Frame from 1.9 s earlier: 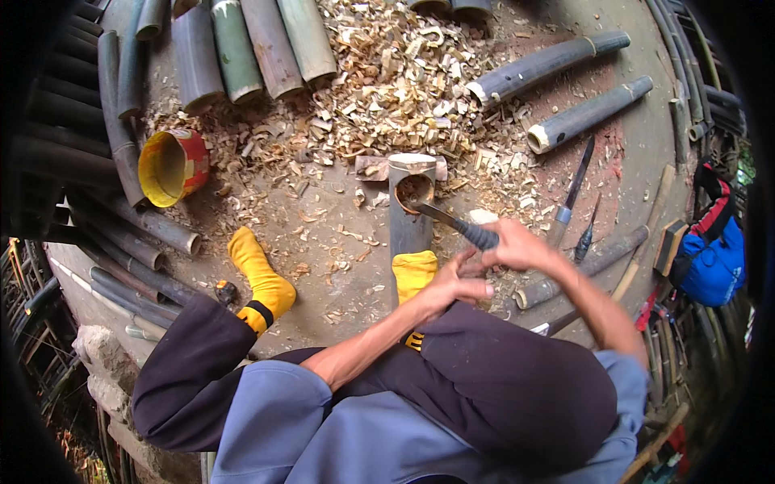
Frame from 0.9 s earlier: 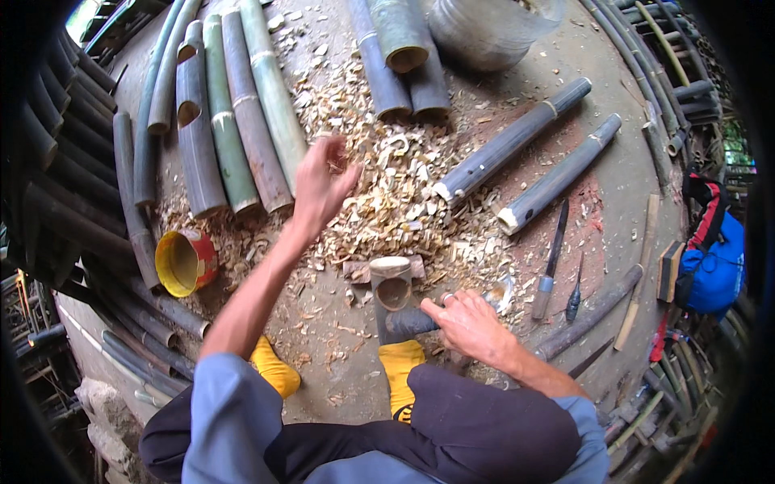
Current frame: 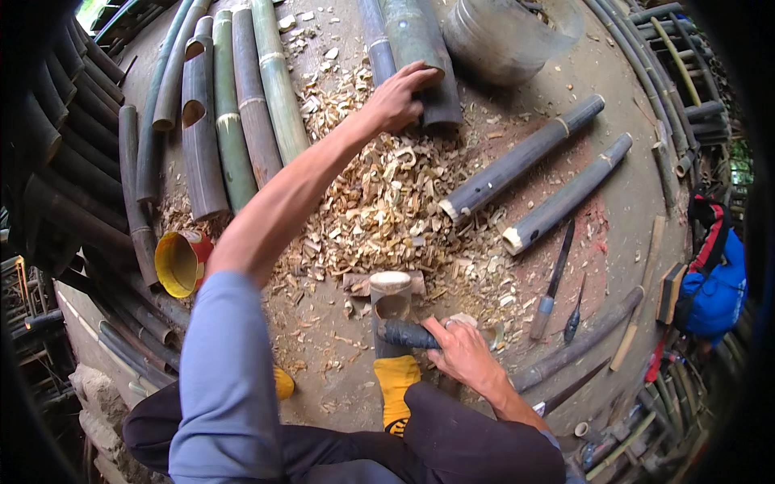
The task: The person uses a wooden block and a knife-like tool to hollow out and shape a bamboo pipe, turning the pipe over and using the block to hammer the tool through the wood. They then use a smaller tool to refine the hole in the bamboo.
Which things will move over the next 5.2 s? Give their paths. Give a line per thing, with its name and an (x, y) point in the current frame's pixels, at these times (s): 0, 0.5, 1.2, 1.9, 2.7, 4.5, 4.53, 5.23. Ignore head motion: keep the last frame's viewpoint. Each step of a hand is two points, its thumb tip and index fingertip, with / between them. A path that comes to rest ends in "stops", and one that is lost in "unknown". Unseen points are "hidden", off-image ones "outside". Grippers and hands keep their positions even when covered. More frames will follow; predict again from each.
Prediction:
curved carving knife with dark wrapped handle: (430, 336) (386, 365) (347, 310) (340, 328) (345, 295) (354, 360) (358, 363) (351, 303)
left hand: (421, 111)/(434, 78) (381, 405)/(373, 378) (308, 303)/(316, 292) (319, 349)/(317, 336) (302, 276)/(313, 272) (342, 385)/(333, 373) (350, 391)/(339, 381) (311, 296)/(316, 288)
right hand: (433, 354)/(429, 326) (385, 377)/(375, 369) (344, 319)/(337, 293) (343, 335)/(329, 328) (337, 303)/(340, 272) (362, 360)/(347, 351) (366, 364)/(352, 358) (352, 302)/(342, 285)

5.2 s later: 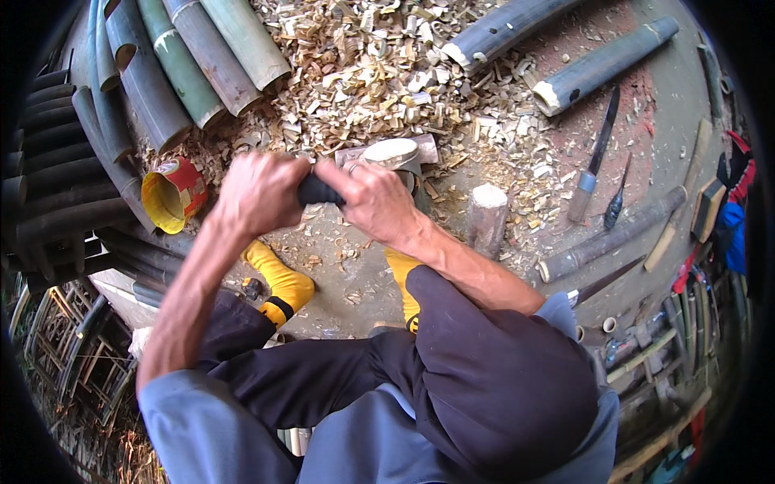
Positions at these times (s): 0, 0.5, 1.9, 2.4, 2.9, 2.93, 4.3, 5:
curved carving knife with dark wrapped handle: (341, 190) (331, 228) (475, 203) (421, 227) (461, 211) (458, 216) (445, 177) (439, 180)
left hand: (291, 193)/(295, 182) (313, 258)/(306, 244) (450, 191)/(463, 185) (422, 212)/(429, 224) (439, 197)/(458, 202) (437, 203)/(452, 211) (433, 174)/(451, 162) (417, 171)/(441, 164)
right hand: (344, 187)/(326, 169) (335, 234)/(319, 229) (512, 194)/(484, 179) (437, 266)/(431, 230) (492, 233)/(479, 218) (483, 241)/(472, 223) (482, 167)/(470, 151) (468, 172)/(463, 162)

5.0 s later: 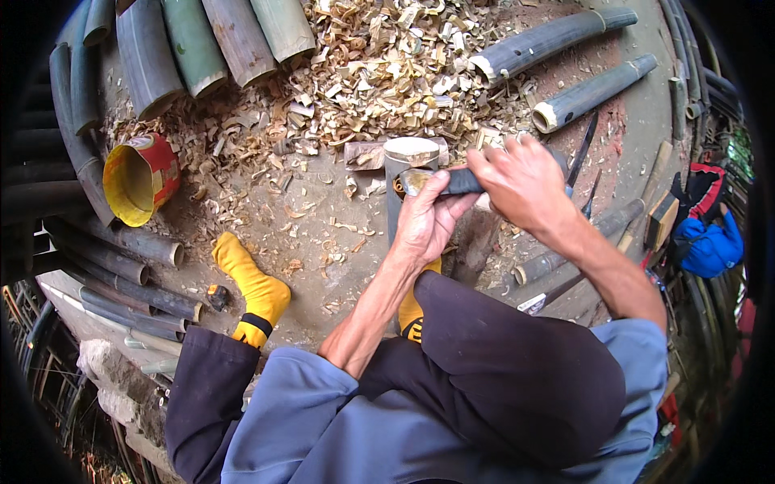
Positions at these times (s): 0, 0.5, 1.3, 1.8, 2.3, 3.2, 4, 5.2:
curved carving knife with dark wrapped handle: (460, 181) (477, 217) (336, 232) (334, 225) (342, 241) (340, 191) (376, 164) (474, 183)
left hand: (441, 170)/(460, 167) (502, 287)/(488, 235) (312, 252)/(304, 232) (302, 237)/(304, 219) (315, 269)/(305, 247) (294, 196)/(302, 178) (338, 143)/(344, 140) (448, 170)/(458, 164)
right hand: (488, 176)/(485, 166) (464, 258)/(464, 225) (341, 233)/(331, 212) (343, 237)/(331, 210) (354, 246)/(337, 231) (350, 193)/(334, 172) (380, 174)/(382, 140) (500, 180)/(497, 161)

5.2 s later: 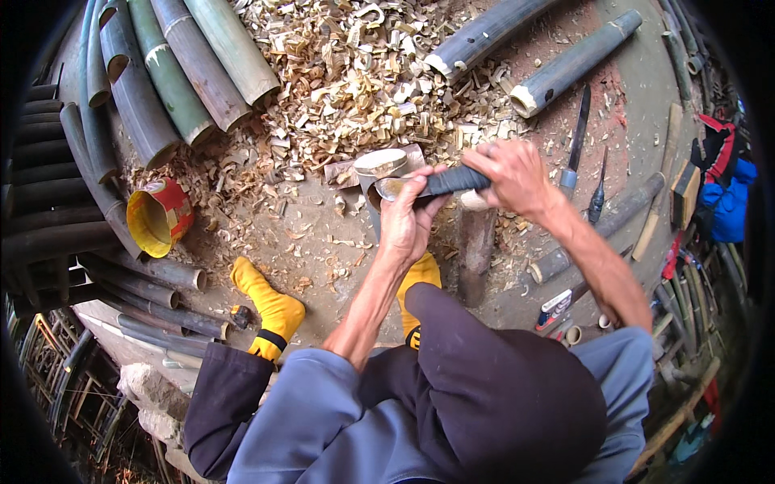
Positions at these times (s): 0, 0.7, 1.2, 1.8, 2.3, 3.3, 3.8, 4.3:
curved carving knife with dark wrapped handle: (442, 183) (441, 192) (447, 164) (437, 233) (379, 87) (399, 97) (381, 104) (381, 104)
brownish-purple bamboo pipe: (195, 51) (195, 51) (195, 51) (195, 51) (185, 37) (180, 34) (161, 39) (256, 212)
left hand: (417, 175)/(429, 167) (419, 181)/(436, 181) (422, 181)/(438, 175) (390, 207)/(396, 217) (255, 101)/(230, 121) (251, 113)/(241, 125) (239, 102)/(207, 116) (276, 215)/(285, 202)
right hand: (479, 176)/(469, 156) (483, 208)/(484, 188) (485, 152)/(472, 145) (445, 259)/(452, 228) (410, 108)/(416, 67) (441, 135)/(443, 108) (418, 198)/(416, 174) (348, 305)/(349, 246)

